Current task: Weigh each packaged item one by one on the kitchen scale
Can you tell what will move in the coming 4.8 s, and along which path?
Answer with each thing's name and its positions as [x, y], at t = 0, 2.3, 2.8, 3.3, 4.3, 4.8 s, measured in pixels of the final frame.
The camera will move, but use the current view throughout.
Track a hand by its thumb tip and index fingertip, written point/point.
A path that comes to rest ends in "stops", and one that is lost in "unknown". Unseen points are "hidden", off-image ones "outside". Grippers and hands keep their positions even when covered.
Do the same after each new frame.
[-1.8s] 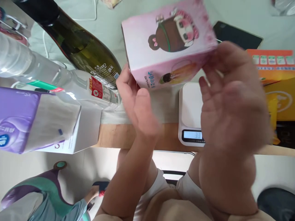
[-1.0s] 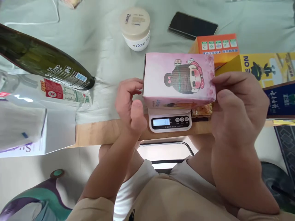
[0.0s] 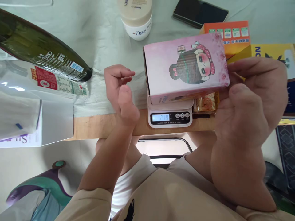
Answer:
pink cartoon box: [186, 69] hidden [270, 45] stops
white Dove jar: [136, 17] [136, 17] [136, 17] [136, 17] outside [164, 85]

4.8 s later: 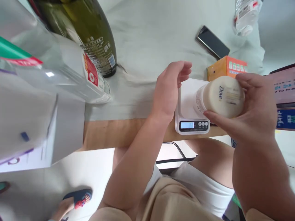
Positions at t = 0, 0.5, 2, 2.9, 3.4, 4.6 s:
white Dove jar: [220, 98] [229, 95] [229, 97] [222, 102] [280, 68] [268, 52]
left hand: [174, 63]/[191, 68] [206, 72]/[214, 82] [232, 101]/[230, 78] [233, 87]/[223, 75] [245, 94]/[230, 77] [230, 81]/[212, 73]
right hand: [202, 116]/[233, 76] outside/[254, 63] [214, 112]/[223, 90] [204, 119]/[207, 82] [255, 103]/[272, 33] [290, 23]/[255, 39]

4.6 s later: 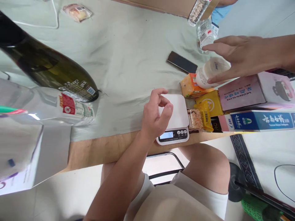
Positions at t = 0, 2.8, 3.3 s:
white Dove jar: [212, 72] [207, 77] [207, 77]
dark green pump bottle: [51, 69] [203, 101] [209, 98]
left hand: [172, 103]/[168, 94] [182, 107]/[179, 97] [177, 101]/[180, 96]

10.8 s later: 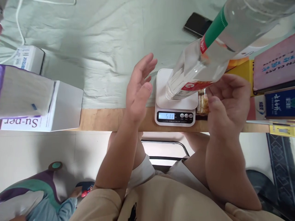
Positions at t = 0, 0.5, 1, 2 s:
clear bottle with red and green labels: [212, 54] [211, 52] [201, 53] [194, 58]
left hand: [153, 87]/[156, 59] [181, 104]/[177, 66] [190, 100]/[183, 66] [203, 113]/[184, 75]
right hand: [208, 98]/[221, 79] [199, 100]/[205, 86] [196, 102]/[197, 88] [199, 114]/[201, 109]

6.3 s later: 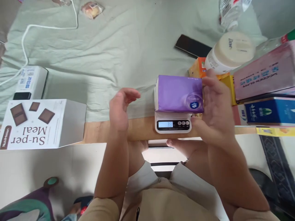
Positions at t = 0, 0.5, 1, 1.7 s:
left hand: [121, 89]/[138, 95] [137, 90]/[138, 106] [135, 97]/[140, 104] [173, 120]/[163, 81]

